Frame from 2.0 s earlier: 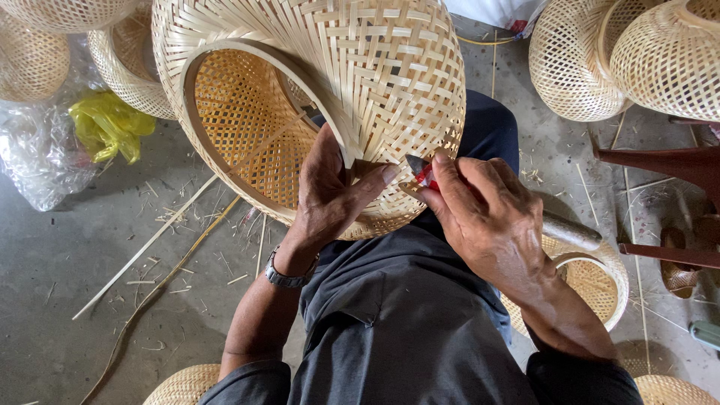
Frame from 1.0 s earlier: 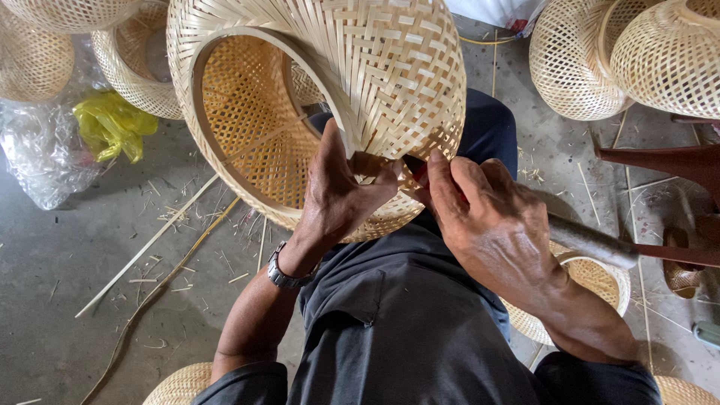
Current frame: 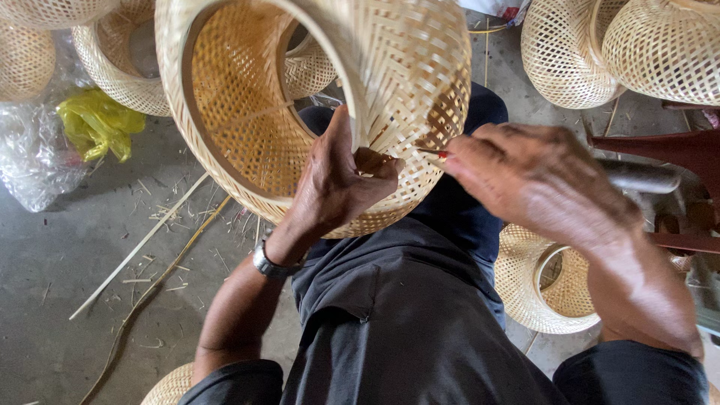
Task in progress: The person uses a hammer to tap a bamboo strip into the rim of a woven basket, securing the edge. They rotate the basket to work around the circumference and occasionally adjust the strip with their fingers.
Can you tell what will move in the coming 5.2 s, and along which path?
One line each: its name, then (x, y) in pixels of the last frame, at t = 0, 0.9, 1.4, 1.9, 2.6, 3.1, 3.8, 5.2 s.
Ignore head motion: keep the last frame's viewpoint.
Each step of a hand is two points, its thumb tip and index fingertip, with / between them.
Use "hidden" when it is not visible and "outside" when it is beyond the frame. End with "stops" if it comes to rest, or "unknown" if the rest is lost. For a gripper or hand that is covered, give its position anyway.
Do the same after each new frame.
round woven bamboo basket: (313, 81) (326, 86) (321, 87) stops
long-handled knife with red band: (546, 165) (569, 142) (569, 138) (552, 146) (569, 136) (572, 140) (573, 146) (582, 165)
left hand: (393, 166)/(371, 118) (400, 171)/(376, 135) (392, 168)/(372, 139) (391, 161)/(374, 117) (391, 168)/(374, 132) (395, 167)/(377, 119) (394, 166)/(378, 118) (407, 170)/(384, 123)
right hand: (460, 175)/(478, 164) (452, 175)/(467, 168) (470, 148)/(467, 149) (460, 155)/(470, 147) (460, 165)/(469, 155) (475, 155)/(485, 152) (474, 159)/(482, 151) (466, 155)/(492, 167)

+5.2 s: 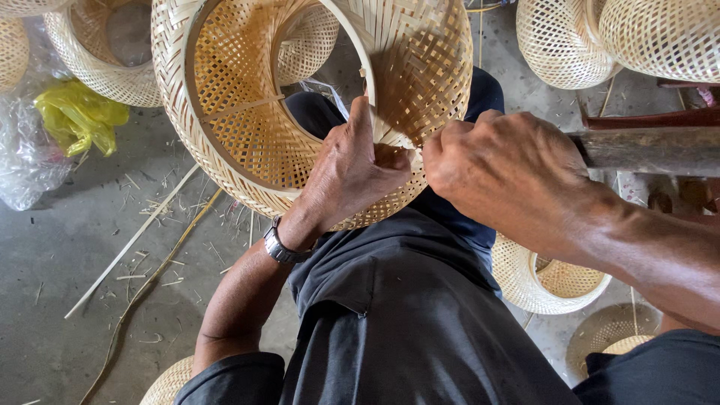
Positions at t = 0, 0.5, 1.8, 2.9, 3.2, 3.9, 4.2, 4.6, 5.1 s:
round woven bamboo basket: (313, 73) (298, 70) (292, 67) (306, 64) (309, 65) (306, 67) (306, 68) (307, 67) (300, 66)
long-handled knife with red band: (585, 150) (554, 169) (480, 141) (532, 142) (550, 142) (556, 151) (556, 155) (520, 157) hidden
left hand: (405, 158)/(381, 110) (392, 152)/(370, 102) (377, 131)/(371, 85) (397, 147)/(375, 105) (401, 148)/(384, 95) (403, 148)/(387, 103) (403, 148)/(386, 100) (402, 147)/(384, 105) (400, 146)/(380, 101)
right hand: (466, 142)/(492, 153) (453, 170)/(484, 167) (434, 143)/(466, 85) (492, 112)/(483, 92) (455, 151)/(463, 90) (451, 152)/(453, 84) (453, 155)/(443, 99) (441, 144)/(439, 107) (455, 124)/(459, 93)

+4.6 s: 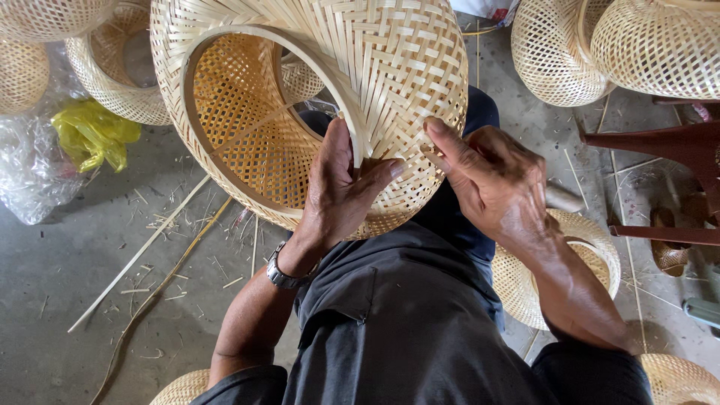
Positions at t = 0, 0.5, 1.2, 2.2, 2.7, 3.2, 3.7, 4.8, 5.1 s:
round woven bamboo basket: (309, 90) (303, 89) (297, 72) (297, 76) (299, 75) (314, 74) (321, 72) (331, 74) (340, 81)
long-handled knife with red band: (509, 172) hidden hidden (496, 168) (501, 130) (505, 92) (505, 106) (505, 134) (508, 139)
left hand: (398, 163)/(382, 124) (396, 162)/(378, 121) (384, 155)/(356, 87) (401, 150)/(376, 73) (402, 146)/(375, 71) (403, 149)/(388, 87) (394, 127)/(387, 125) (392, 148)/(396, 115) (296, 79)/(336, 66)
right hand: (435, 160)/(432, 126) (448, 141)/(450, 114) (466, 122)/(469, 85) (414, 161)/(399, 121) (528, 59)/(532, 21) (454, 88)/(468, 15) (454, 100)/(467, 55) (477, 137)/(494, 66) (467, 145)/(502, 62)

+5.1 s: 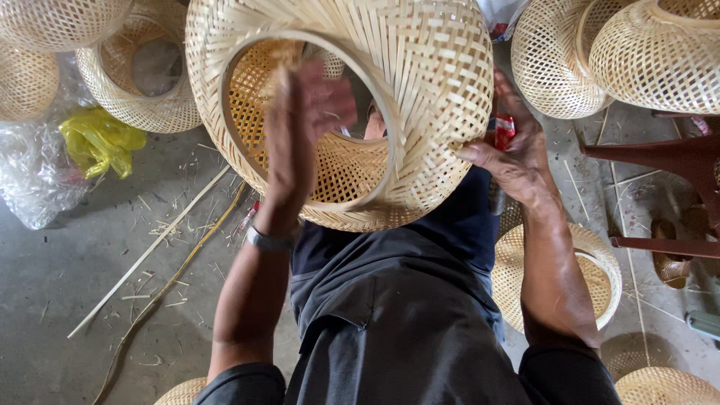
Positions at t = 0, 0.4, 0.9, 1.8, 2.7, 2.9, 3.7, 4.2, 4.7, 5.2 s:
round woven bamboo basket: (339, 88) (345, 48) (305, 40) (273, 40) (304, 71) stops
long-handled knife with red band: (501, 144) (510, 153) (484, 147) hidden (510, 137) (507, 138) (511, 135) (510, 134) stops
left hand: (296, 86)/(335, 74) (356, 41)/(379, 18) (349, 39)/(364, 11) (390, 107)/(398, 85) (399, 135)/(405, 116) (400, 137)/(405, 113) (396, 138)/(404, 113) (400, 139)/(404, 113) (397, 142)/(400, 121) (397, 142)/(402, 114)
right hand: (461, 149)/(494, 70) (462, 159)/(508, 74) (438, 153)/(482, 78) (485, 127)/(492, 77) (426, 138)/(424, 70) (427, 129)/(414, 84) (428, 142)/(421, 73) (422, 137)/(422, 65) (481, 63)/(482, 25) (429, 133)/(423, 71)

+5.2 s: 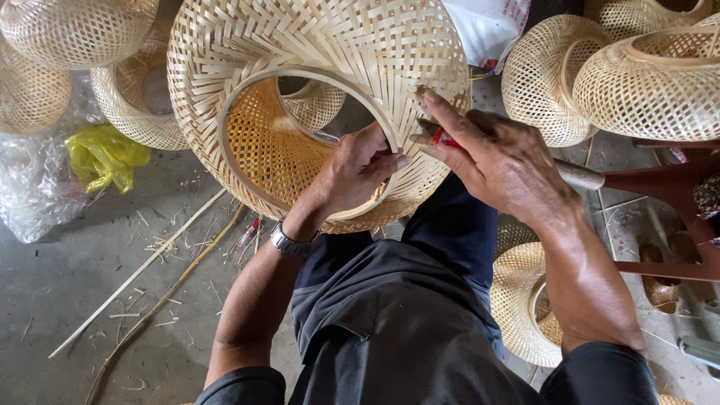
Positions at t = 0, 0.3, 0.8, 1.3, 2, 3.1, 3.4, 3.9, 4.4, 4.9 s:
round woven bamboo basket: (319, 92) (318, 93) (318, 93) (319, 92) (319, 94) (317, 92) (324, 97) (345, 96) (316, 81) (289, 87)
long-handled knife with red band: (510, 153) (508, 151) (504, 154) (508, 154) (517, 162) (531, 137) (502, 107) (515, 139) (503, 150) (489, 162)
left hand: (406, 160)/(411, 135) (404, 162)/(411, 135) (405, 160)/(411, 134) (403, 161)/(408, 137) (407, 164)/(410, 138) (404, 161)/(409, 134) (411, 170)/(414, 147) (346, 90)/(367, 69) (375, 110)/(352, 63) (383, 112)/(355, 65)
right hand: (436, 153)/(434, 97) (435, 150)/(422, 100) (431, 154)/(420, 109) (435, 155)/(420, 119) (432, 155)/(427, 100) (511, 59)/(521, 27) (449, 98)/(468, 28) (471, 132)/(492, 64) (468, 147)/(471, 108) (422, 157)/(443, 92)

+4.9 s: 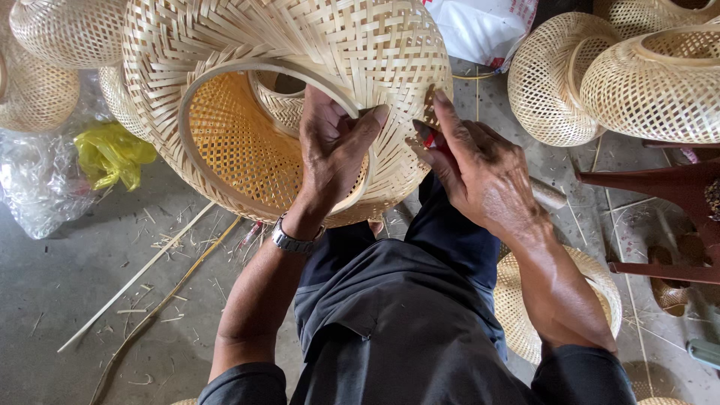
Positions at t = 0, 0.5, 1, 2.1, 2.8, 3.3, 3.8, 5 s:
round woven bamboo basket: (289, 88) (297, 93) (312, 92) (311, 78) (312, 82) (322, 81) (320, 83) (297, 66)
long-handled knife with red band: (488, 163) (484, 163) hidden (478, 130) (477, 141) (487, 152) (451, 183) (469, 137)
left hand: (382, 113)/(354, 66) (380, 113)/(357, 69) (375, 119)/(357, 81) (382, 142)/(381, 123) (304, 115)/(319, 95) (327, 91)/(324, 84) (328, 97)/(327, 90) (350, 107)/(347, 85)
right hand: (422, 157)/(442, 93) (421, 154)/(426, 100) (508, 92)/(533, 58) (426, 134)/(447, 59) (432, 149)/(458, 72) (435, 149)/(471, 82) (418, 174)/(432, 111) (414, 125)/(451, 54)

